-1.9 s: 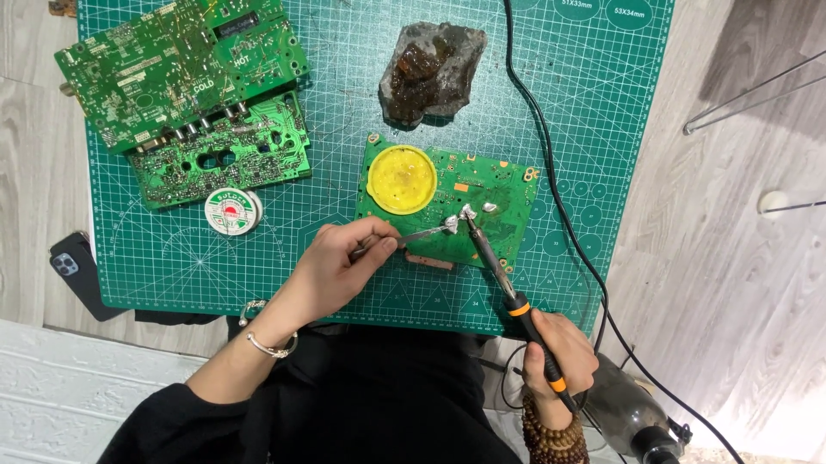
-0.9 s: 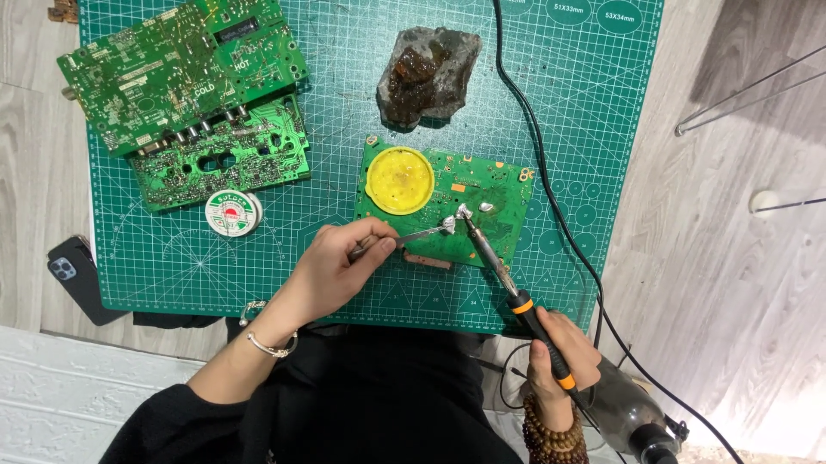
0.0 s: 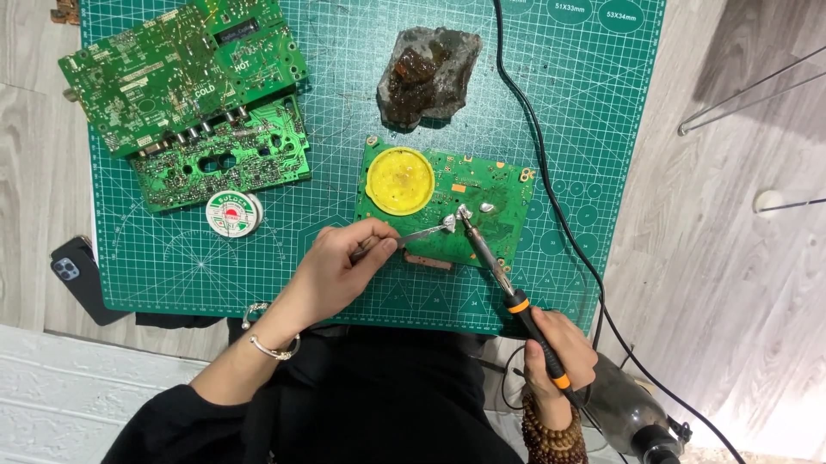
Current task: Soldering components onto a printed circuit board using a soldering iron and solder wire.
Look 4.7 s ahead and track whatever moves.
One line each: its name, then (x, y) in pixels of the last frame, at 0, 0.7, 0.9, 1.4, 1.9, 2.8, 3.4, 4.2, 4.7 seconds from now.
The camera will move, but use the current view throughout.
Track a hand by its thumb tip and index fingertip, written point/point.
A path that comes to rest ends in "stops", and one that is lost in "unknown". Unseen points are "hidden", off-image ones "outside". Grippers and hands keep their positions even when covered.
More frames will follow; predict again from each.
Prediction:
metal tweezers: (400, 241) (405, 235) (405, 235) (404, 237) (414, 233) (414, 242) (405, 215) (404, 230) (408, 233)
silver solder lump: (448, 223) (453, 215) (452, 216) (449, 216) (459, 212) (455, 208) (454, 209) (453, 214) (456, 217)
left hand: (394, 247)/(399, 246) (400, 242)/(403, 244) (400, 243)/(404, 244) (398, 241)/(401, 244) (407, 239)/(410, 237) (403, 252)/(404, 245) (391, 225)/(394, 214) (393, 237)/(395, 228) (396, 244)/(398, 233)
right hand: (524, 336)/(533, 311) (526, 338)/(534, 312) (524, 338)/(532, 312) (520, 337)/(528, 312) (534, 342)/(539, 316) (529, 330)/(536, 300) (537, 342)/(536, 314) stops

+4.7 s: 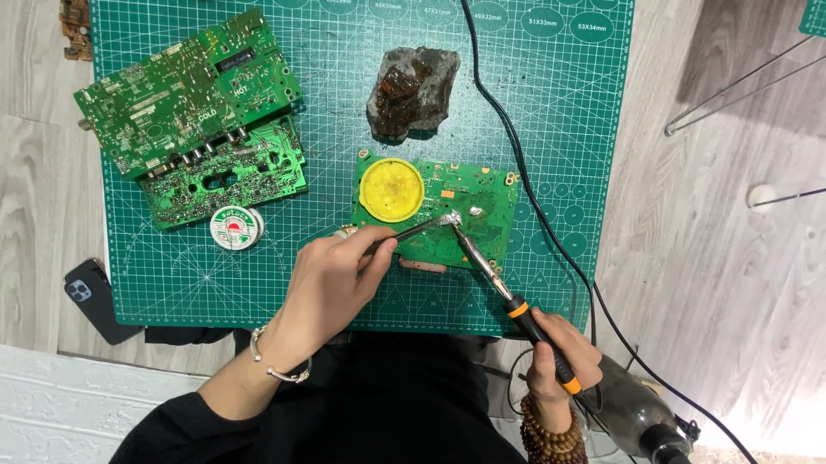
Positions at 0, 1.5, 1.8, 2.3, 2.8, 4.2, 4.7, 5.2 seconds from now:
black and orange soldering iron: (516, 307) (515, 306) (506, 307) (505, 311) (505, 310) (497, 307) (495, 308) (490, 307)
right hand: (537, 342)/(536, 313) (534, 342)/(536, 315) (519, 344)/(525, 317) (514, 346)/(520, 321) (514, 346)/(521, 320) (503, 344)/(509, 320) (503, 345)/(509, 320) (494, 342)/(500, 319)

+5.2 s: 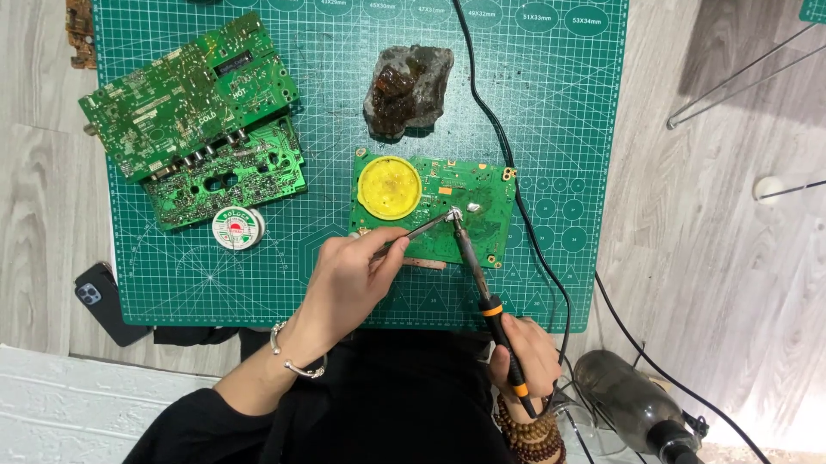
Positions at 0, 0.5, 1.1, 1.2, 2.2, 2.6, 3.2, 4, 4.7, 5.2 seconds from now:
black and orange soldering iron: (490, 307) (494, 306) (499, 296) (503, 294) (536, 294) (532, 295) (539, 299) (542, 297) (567, 256) (561, 261)
metal tweezers: (413, 233) (413, 232) (414, 231) (415, 229) (435, 203) (448, 199) (455, 205) (409, 294) (433, 284) (439, 276)
silver solder lump: (454, 214) (454, 212) (456, 205) (457, 203) stops
small silver solder lump: (474, 206) (474, 206) (474, 206) (474, 206) (474, 206) (483, 206) (491, 214) (465, 230) (462, 229) (457, 241)
left hand: (402, 246)/(406, 235) (404, 245)/(408, 234) (404, 240)/(407, 225) (404, 242)/(406, 225) (416, 213)/(418, 203) (431, 199)/(428, 192) (441, 205)/(436, 201) (395, 309)/(401, 307) (424, 306)/(431, 301) (431, 298)/(436, 294)
right hand: (495, 342)/(501, 319) (499, 344)/(504, 319) (512, 328)/(516, 304) (517, 332)/(521, 304) (562, 336)/(555, 302) (561, 330)/(552, 302) (569, 335)/(560, 305) (581, 327)/(563, 300) (612, 268)/(591, 250) (608, 270)/(585, 254)

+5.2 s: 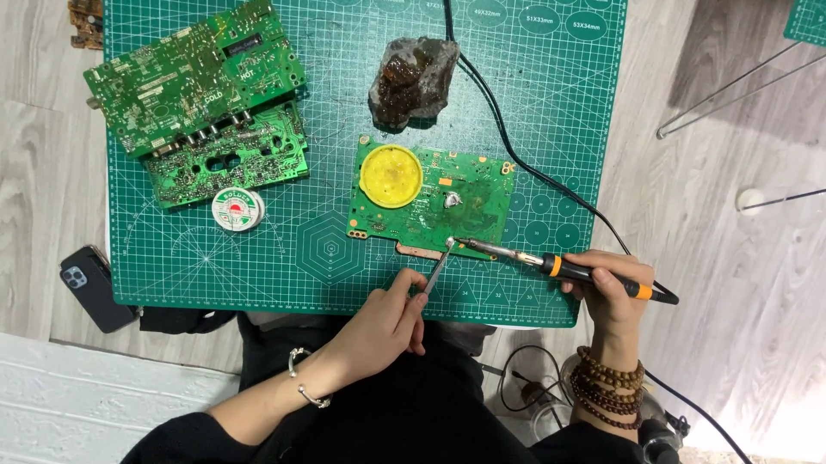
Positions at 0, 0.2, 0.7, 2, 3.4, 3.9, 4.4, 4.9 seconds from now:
black and orange soldering iron: (551, 264) (549, 269) (549, 271) (542, 273) (521, 300) (516, 300) (515, 301) (526, 302)
metal tweezers: (432, 278) (432, 280) (430, 277) (402, 256) (415, 237) (411, 218) stops
small silver solder lump: (450, 242) (448, 246) (448, 247) (429, 224) (448, 215) hidden hidden hidden
left hand: (424, 299)/(429, 296) (425, 298)/(431, 294) (422, 300)/(425, 297) (394, 268)/(398, 270) (403, 254)/(412, 248) (391, 232)/(393, 223) (391, 238)/(405, 218) (395, 239)/(408, 217)
right hand: (596, 273)/(574, 258) (593, 275)/(573, 262) (593, 278)/(574, 264) (570, 307)/(558, 275) (531, 334)/(536, 309) (527, 335)/(531, 311) (527, 336)/(530, 312) (543, 339)/(541, 312)

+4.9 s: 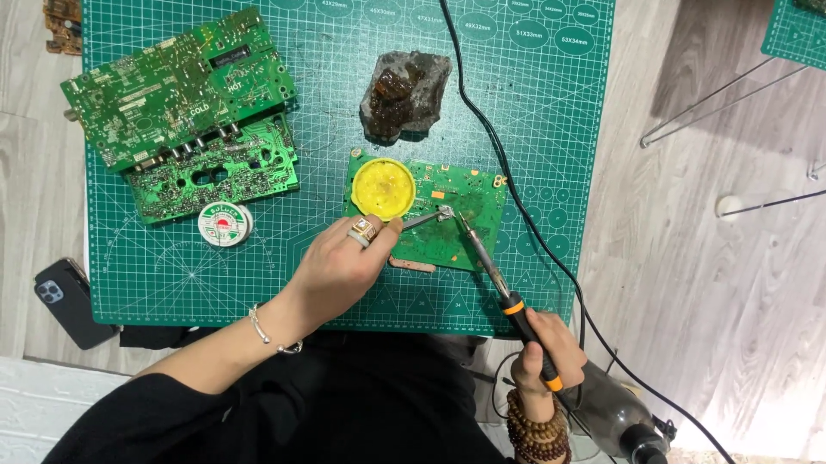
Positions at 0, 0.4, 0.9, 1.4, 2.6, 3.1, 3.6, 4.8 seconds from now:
black and orange soldering iron: (512, 304) (505, 302) (502, 302) (500, 302) (524, 295) (522, 294) (521, 293) (494, 295)
metal tweezers: (405, 224) (406, 227) (405, 228) (403, 227) (413, 202) (422, 200) (424, 197) (401, 204)
left hand: (385, 242)/(398, 220) (385, 244)/(400, 219) (391, 238)/(398, 219) (392, 238)/(397, 218) (401, 208)/(402, 200) (407, 192)/(400, 195) (413, 188)/(405, 196) (386, 201)/(388, 206)
right hand: (530, 340)/(527, 314) (523, 337)/(521, 311) (520, 338)/(517, 312) (518, 337)/(514, 312) (558, 327)/(543, 299) (556, 326)/(544, 297) (553, 325)/(541, 298) (507, 328)/(509, 307)

